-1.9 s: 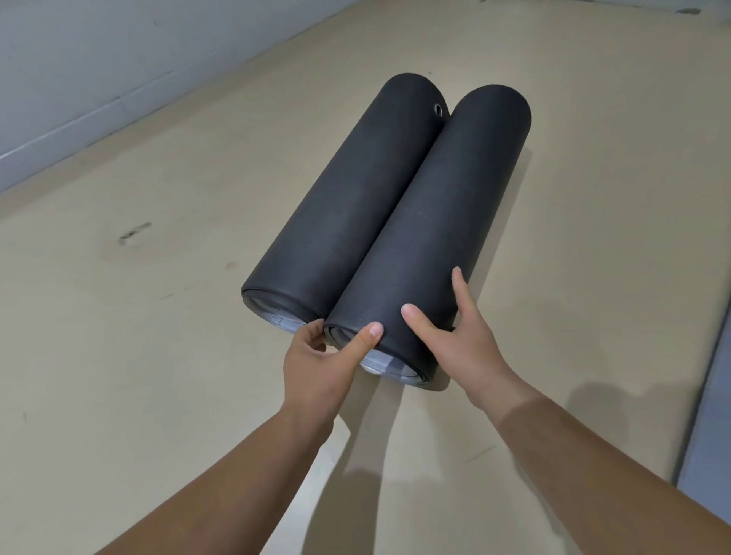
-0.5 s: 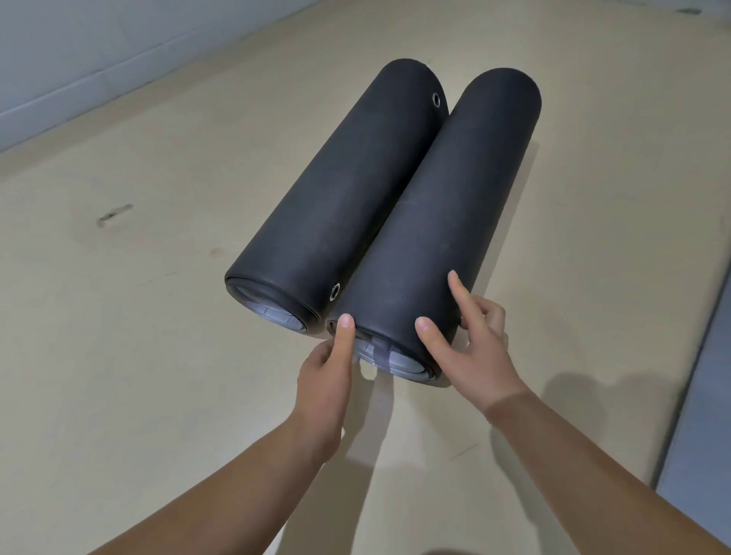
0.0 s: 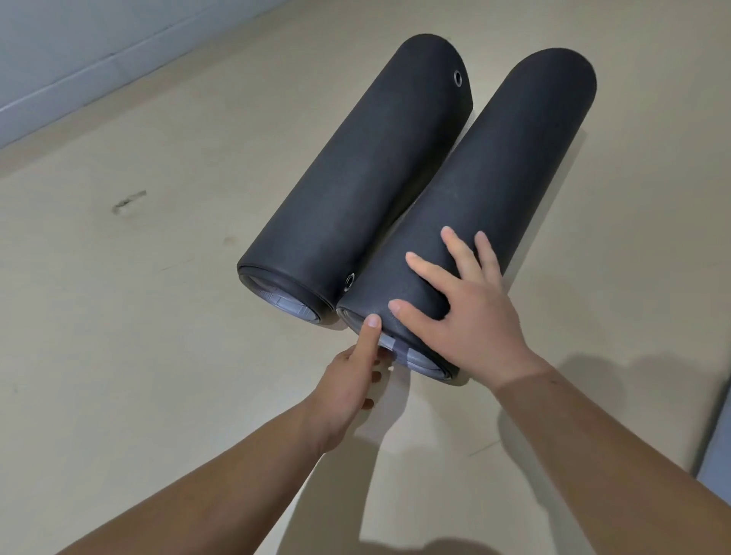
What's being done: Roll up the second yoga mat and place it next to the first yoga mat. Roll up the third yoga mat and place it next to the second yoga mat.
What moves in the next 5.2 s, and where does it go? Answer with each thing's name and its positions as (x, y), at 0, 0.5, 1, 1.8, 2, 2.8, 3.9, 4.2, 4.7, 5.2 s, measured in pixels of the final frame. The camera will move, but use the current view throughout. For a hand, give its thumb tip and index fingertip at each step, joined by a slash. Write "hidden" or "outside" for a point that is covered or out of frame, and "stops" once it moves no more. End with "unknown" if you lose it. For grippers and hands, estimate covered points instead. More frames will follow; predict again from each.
black and blue-grey yoga mat: (474, 206) (477, 207) (496, 215) (464, 198) (458, 198) (497, 204) stops
black and blue-grey yoga mat: (720, 452) (720, 452) (720, 452) (720, 452) (720, 452) (720, 452) (720, 452) outside outside hidden
left hand: (369, 313)/(397, 347) (361, 306)/(378, 346) (374, 305)/(371, 309) (343, 308)/(377, 337) (352, 342)/(367, 367) (715, 484)/(669, 468) outside outside outside outside
right hand: (395, 300)/(410, 252) (423, 285)/(436, 241) (462, 287)/(526, 253) (409, 319)/(421, 275) (415, 314)/(426, 272) outside outside outside outside outside

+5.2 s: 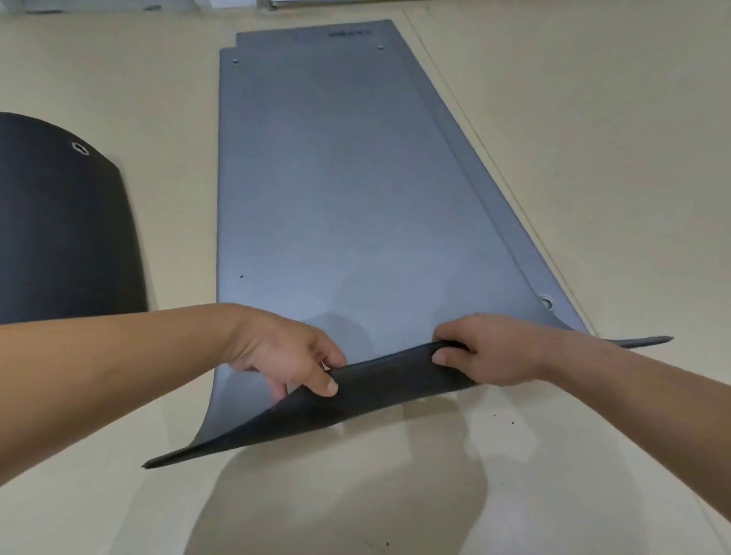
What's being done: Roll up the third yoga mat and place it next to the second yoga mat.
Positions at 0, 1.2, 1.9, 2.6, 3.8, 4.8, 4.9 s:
black and blue-grey yoga mat: (360, 223) (337, 239) (345, 289) (350, 263) (356, 291) (356, 291) (349, 281)
left hand: (337, 391)/(347, 400) (329, 375)/(332, 324) (324, 328)/(315, 299) (319, 346)/(310, 289) (324, 394)/(313, 290) (324, 384)/(326, 311) (322, 388)/(322, 299)
right hand: (436, 352)/(455, 362) (409, 348)/(386, 288) (403, 315)/(408, 271) (398, 332)/(378, 255) (358, 293)/(368, 251) (373, 301)/(360, 245) (361, 262)/(371, 229)

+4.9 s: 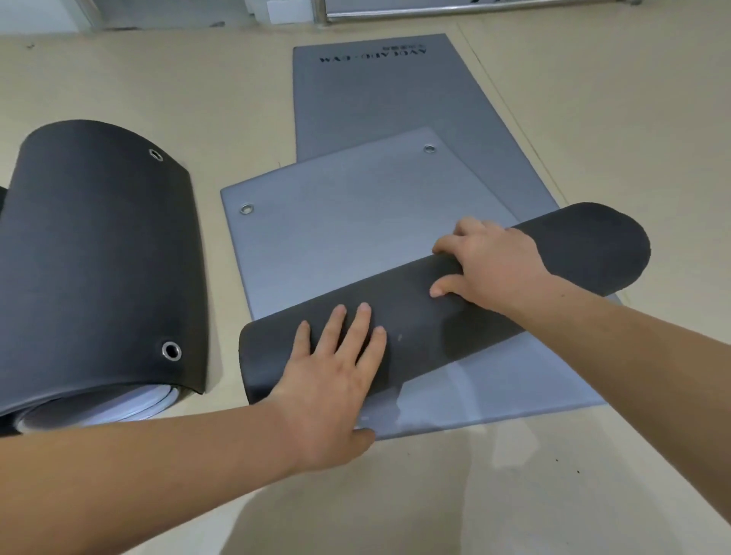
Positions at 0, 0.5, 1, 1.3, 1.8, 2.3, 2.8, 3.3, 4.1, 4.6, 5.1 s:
black and blue-grey yoga mat: (105, 266) (105, 266) (105, 266) (105, 266) (105, 266) (105, 266) (105, 266) (105, 266) outside (20, 285) (35, 283)
black and blue-grey yoga mat: (423, 309) (403, 268) (400, 251) (417, 271) (406, 302) (346, 273) (311, 254) (232, 258) (188, 265) (168, 266) (163, 269)
left hand: (379, 418)/(383, 321) (342, 334)/(340, 246) (326, 332)/(314, 247) (377, 342)/(354, 298) (352, 343)/(325, 322) (315, 357)/(286, 320) (245, 325)/(239, 318) (219, 320)/(205, 326) (73, 413)/(47, 336) outside outside
right hand: (425, 285)/(434, 249) (401, 341)/(387, 247) (383, 304)/(376, 234) (419, 319)/(403, 229) (398, 280)/(397, 248) (347, 257)/(350, 232) (273, 274)/(315, 222) (200, 258)/(212, 235) (129, 278)/(179, 233) (133, 285)/(164, 243) (115, 291)/(194, 240)

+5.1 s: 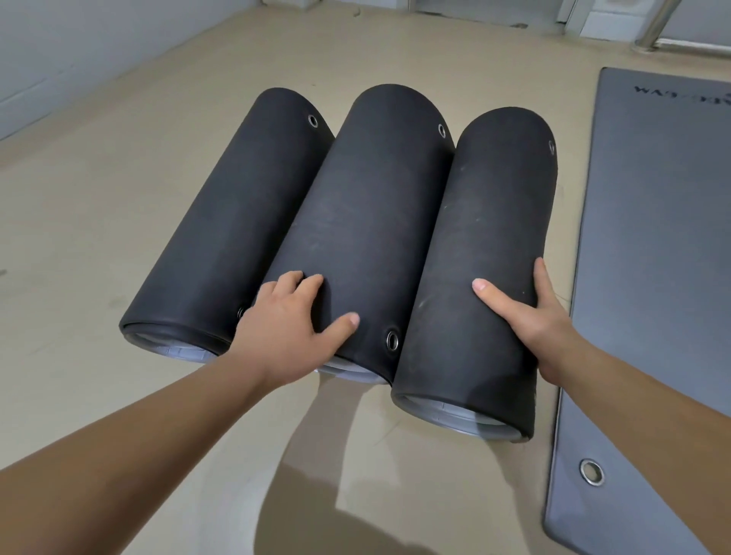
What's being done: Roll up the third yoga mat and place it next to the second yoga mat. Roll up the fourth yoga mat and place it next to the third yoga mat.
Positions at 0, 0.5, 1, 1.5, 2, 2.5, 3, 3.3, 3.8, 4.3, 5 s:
black and blue-grey yoga mat: (365, 229) (335, 217) (352, 213) stops
black and blue-grey yoga mat: (482, 269) (444, 252) (470, 255) (501, 256) (567, 260) (615, 278) stops
black and blue-grey yoga mat: (660, 263) (660, 263) (660, 263) (660, 263) (660, 263) (660, 263) outside outside outside outside outside
left hand: (352, 312)/(320, 273) (334, 302)/(297, 264) (465, 340)/(456, 297) (532, 363)/(524, 331) (683, 453)/(653, 425) outside outside outside outside/(688, 533) outside/(675, 465) outside
right hand: (476, 283)/(530, 256) (430, 258)/(486, 230) (499, 262)/(523, 261) (564, 291)/(564, 302) (707, 393)/(706, 406) outside outside outside outside outside outside

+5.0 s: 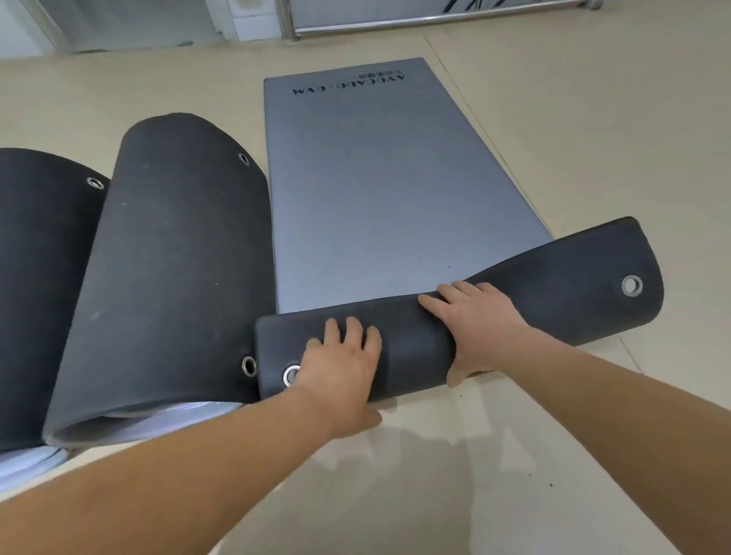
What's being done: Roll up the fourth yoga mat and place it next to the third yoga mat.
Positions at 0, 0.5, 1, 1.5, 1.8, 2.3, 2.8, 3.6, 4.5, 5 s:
black and blue-grey yoga mat: (400, 240) (397, 242) (398, 264) (407, 266) (409, 262) (409, 251) (407, 254) (427, 305) (431, 285) (449, 300)
left hand: (381, 407)/(371, 331) (378, 394)/(373, 328) (382, 443)/(387, 389) (380, 375)/(393, 340) (372, 313)/(352, 261) (366, 340)/(352, 262) (368, 338)/(370, 258) (358, 352)/(386, 313) (354, 344)/(352, 266) (400, 366)/(388, 321)
right hand: (441, 384)/(418, 293) (480, 365)/(463, 278) (524, 407)/(489, 347) (479, 406)/(490, 298) (480, 349)/(457, 280) (454, 312)/(427, 236) (474, 310)/(436, 240) (485, 352)/(454, 269) (440, 325)/(420, 249) (470, 360)/(438, 265)

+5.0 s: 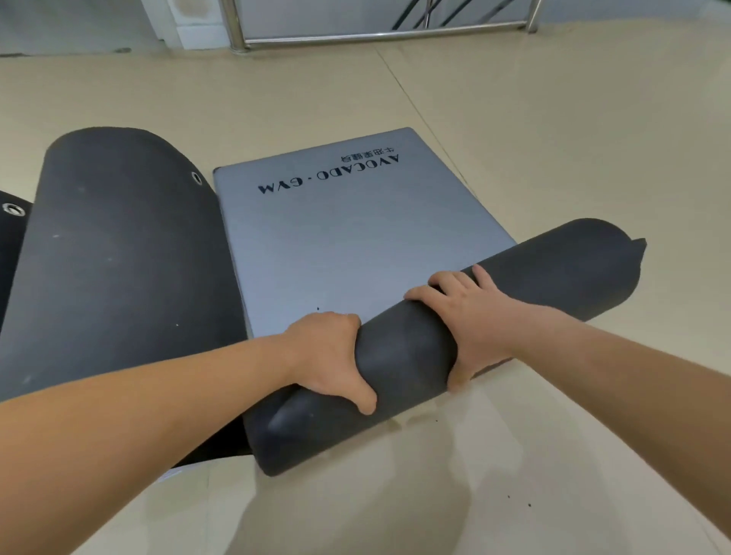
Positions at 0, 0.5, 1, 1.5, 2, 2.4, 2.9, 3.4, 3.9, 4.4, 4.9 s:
black and blue-grey yoga mat: (417, 315) (403, 325) (386, 292) (415, 311) (393, 285) (379, 269) (397, 310) (347, 294) (304, 277) (251, 282) (245, 288)
left hand: (374, 406)/(359, 355) (330, 349)/(311, 319) (336, 398)/(306, 305) (359, 405)/(343, 348) (328, 388)/(291, 340) (309, 374)/(273, 319) (371, 414)/(350, 380) (275, 378)/(276, 336) (277, 322)/(257, 312) (273, 345)/(237, 365) (216, 317)/(206, 322)
right hand: (445, 391)/(407, 291) (400, 330)/(416, 287) (402, 317)/(381, 277) (427, 364)/(410, 270) (348, 263)/(367, 257) (361, 274)/(366, 248) (383, 299)/(392, 265) (338, 294)/(380, 250) (318, 295)/(364, 264) (236, 296)/(287, 240) (224, 288)/(291, 238)

